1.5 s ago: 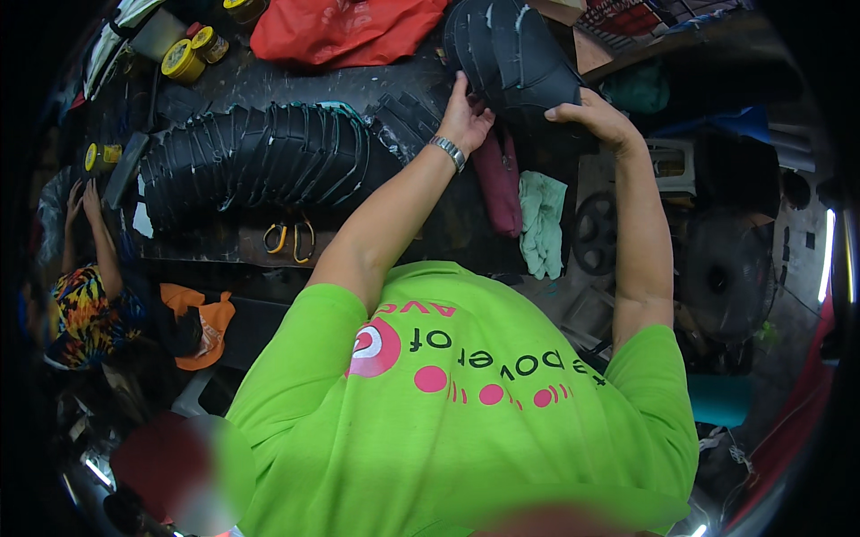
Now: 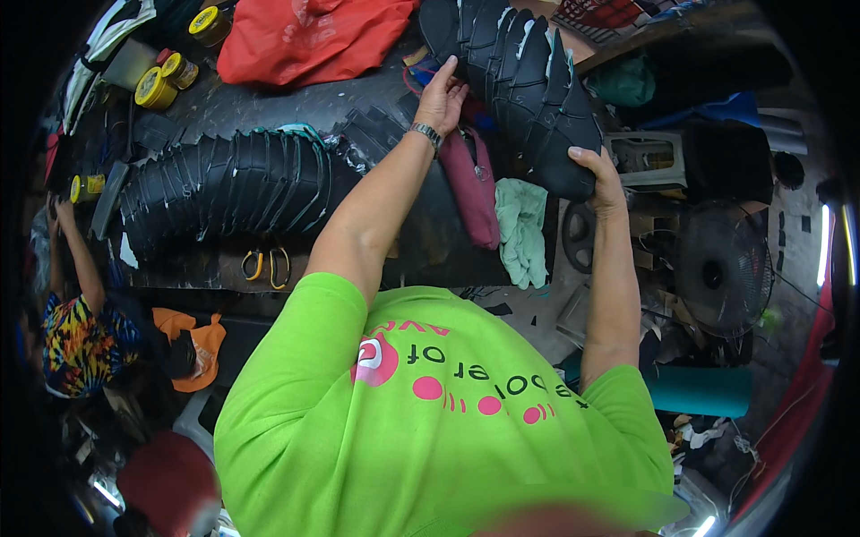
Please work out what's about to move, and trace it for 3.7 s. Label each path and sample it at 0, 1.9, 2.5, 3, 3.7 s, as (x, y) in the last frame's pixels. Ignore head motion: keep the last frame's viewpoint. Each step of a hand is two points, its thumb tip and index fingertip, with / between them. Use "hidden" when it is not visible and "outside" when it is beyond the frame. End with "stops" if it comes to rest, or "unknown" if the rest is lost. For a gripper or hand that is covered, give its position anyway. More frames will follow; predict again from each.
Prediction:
shorter stack of black shoe uppers: (521, 87) (462, 378) (459, 388) (444, 388) (410, 356)
black tying strip: hidden hidden hidden (392, 281) (354, 244)
left hand: (452, 59)/(454, 64) (493, 358)/(507, 314) (382, 295)/(387, 292) (356, 288)/(358, 282) (351, 234)/(371, 233)
right hand: (575, 150)/(564, 135) (537, 461)/(515, 402) (505, 475)/(500, 440) (485, 479)/(480, 440) (470, 452)/(456, 404)

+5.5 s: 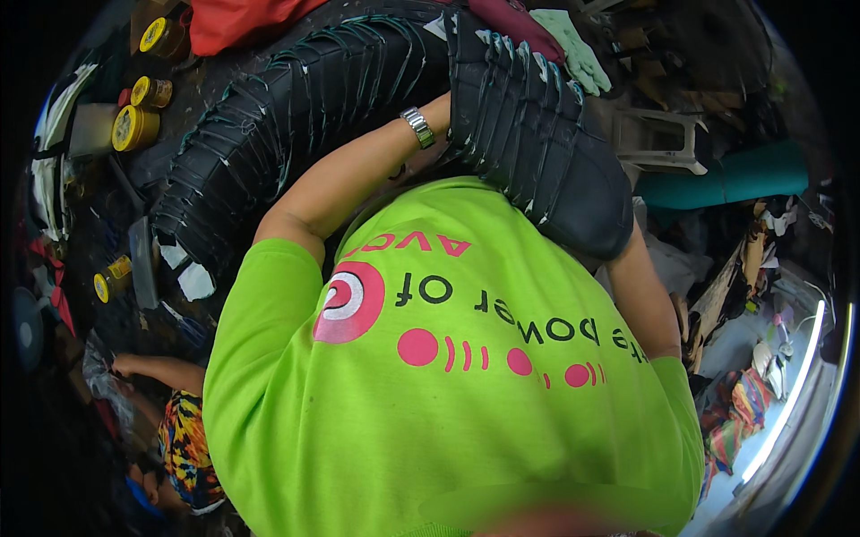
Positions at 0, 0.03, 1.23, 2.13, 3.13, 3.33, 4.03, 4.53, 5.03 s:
shorter stack of black shoe uppers: (531, 134) (530, 134) hidden hidden (446, 49) (446, 44) hidden hidden (472, 71)
longer stack of black shoe uppers: (279, 114) (279, 114) (300, 118) (261, 157) (261, 157) (261, 157) (261, 157) (282, 157) (272, 160)
left hand: (505, 123)/(520, 116) (505, 122)/(520, 116) (398, 73)/(428, 26) outside (550, 153)/(571, 102) (551, 148)/(572, 99) (489, 103)/(501, 55) (208, 263)/(192, 252) (174, 264)/(173, 256)

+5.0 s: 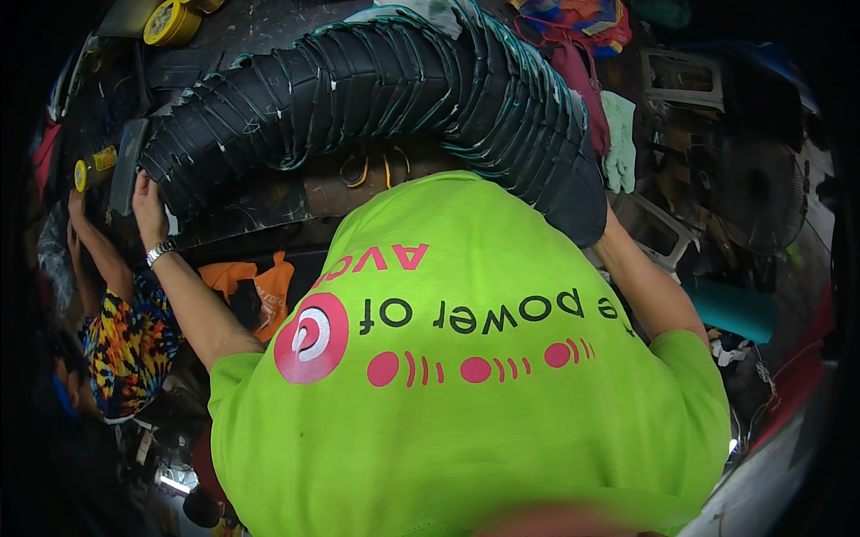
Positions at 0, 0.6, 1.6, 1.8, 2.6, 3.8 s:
left hand: (157, 175)/(158, 165) (155, 173)/(154, 160) (170, 162)/(168, 153) (170, 163)/(169, 153) (154, 162)/(152, 152) (163, 164)/(165, 153)

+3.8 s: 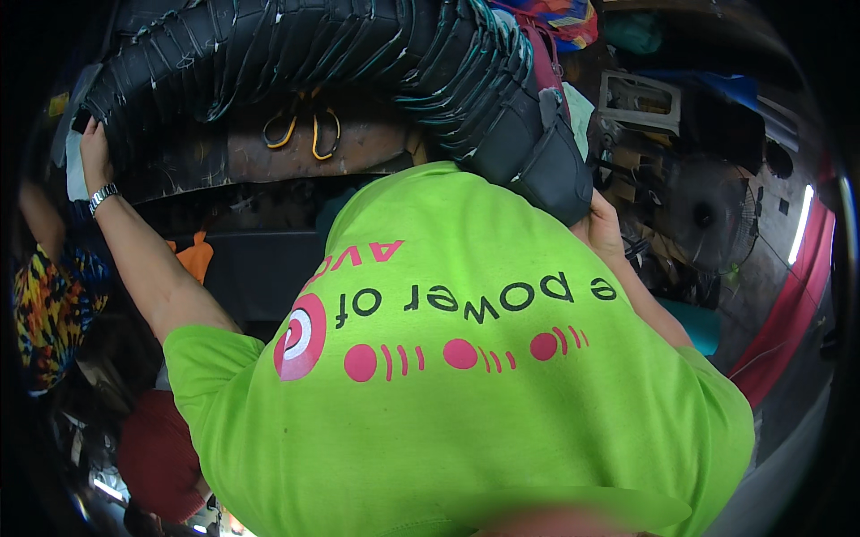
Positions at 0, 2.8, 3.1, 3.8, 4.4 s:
shorter stack of black shoe uppers: (481, 91) hidden outside (566, 67) (566, 67)
longer stack of black shoe uppers: (235, 56) hidden outside outside outside
black tying strip: (82, 121) hidden hidden outside outside

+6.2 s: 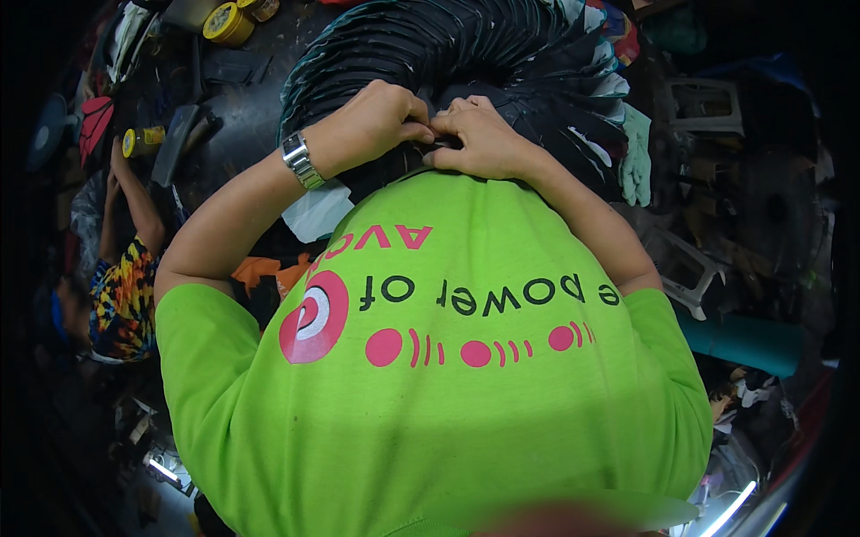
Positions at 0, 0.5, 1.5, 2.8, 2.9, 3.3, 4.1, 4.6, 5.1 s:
shorter stack of black shoe uppers: (554, 81) (554, 81) (554, 81) (554, 81) (554, 81) (554, 81) (554, 81) (522, 75) (507, 41)
longer stack of black shoe uppers: (349, 60) (349, 60) (349, 60) (349, 60) (349, 60) (349, 60) (354, 83) (351, 77) (300, 54)
black tying strip: (435, 137) (419, 74) (421, 131) (349, 113) (349, 112) (353, 116) hidden hidden hidden
left hand: (426, 137)/(421, 126) (413, 70)/(412, 78) (376, 136)/(359, 135) (368, 133)/(375, 141) (372, 135)/(379, 143) (376, 133)/(384, 128) (369, 157)/(368, 165) (397, 129)/(415, 125) (310, 133)/(329, 123)
right hand: (434, 159)/(433, 142) (439, 82)/(443, 72) (475, 126)/(476, 144) (385, 131)/(363, 124) (385, 132)/(373, 125) (393, 121)/(387, 107) (492, 106)/(497, 93) (579, 70)/(583, 73) (610, 39)/(601, 36)

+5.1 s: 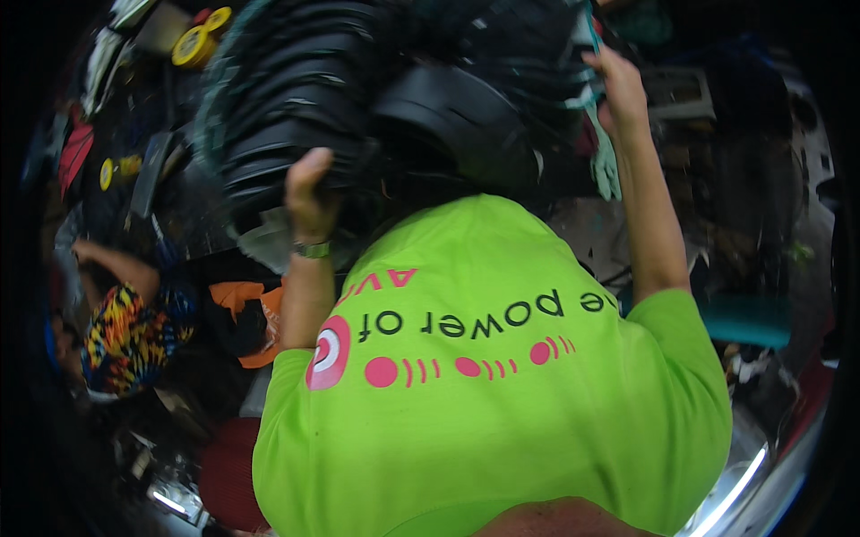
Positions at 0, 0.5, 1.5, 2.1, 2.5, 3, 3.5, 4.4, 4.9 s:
shorter stack of black shoe uppers: (497, 74) (418, 57) (423, 147) stops
longer stack of black shoe uppers: (289, 87) (260, 68) (263, 140) stops
maroon zippered pouch: hidden hidden (583, 125) (545, 166) (544, 168) (541, 167) (556, 170) stops
left hand: (299, 165)/(317, 153) (241, 129)/(265, 109) (427, 237)/(434, 228) (512, 171)/(522, 160) (513, 183)/(519, 171) (512, 185)/(514, 173) (515, 189)/(518, 176) stops
right hand: (587, 54)/(578, 51) (474, 12)/(471, 15) (597, 108)/(599, 102) (561, 159)/(564, 150) (554, 164)/(559, 154) (566, 163)/(567, 155) (601, 173)/(609, 162) (556, 172)/(560, 154) (560, 175)/(564, 158)

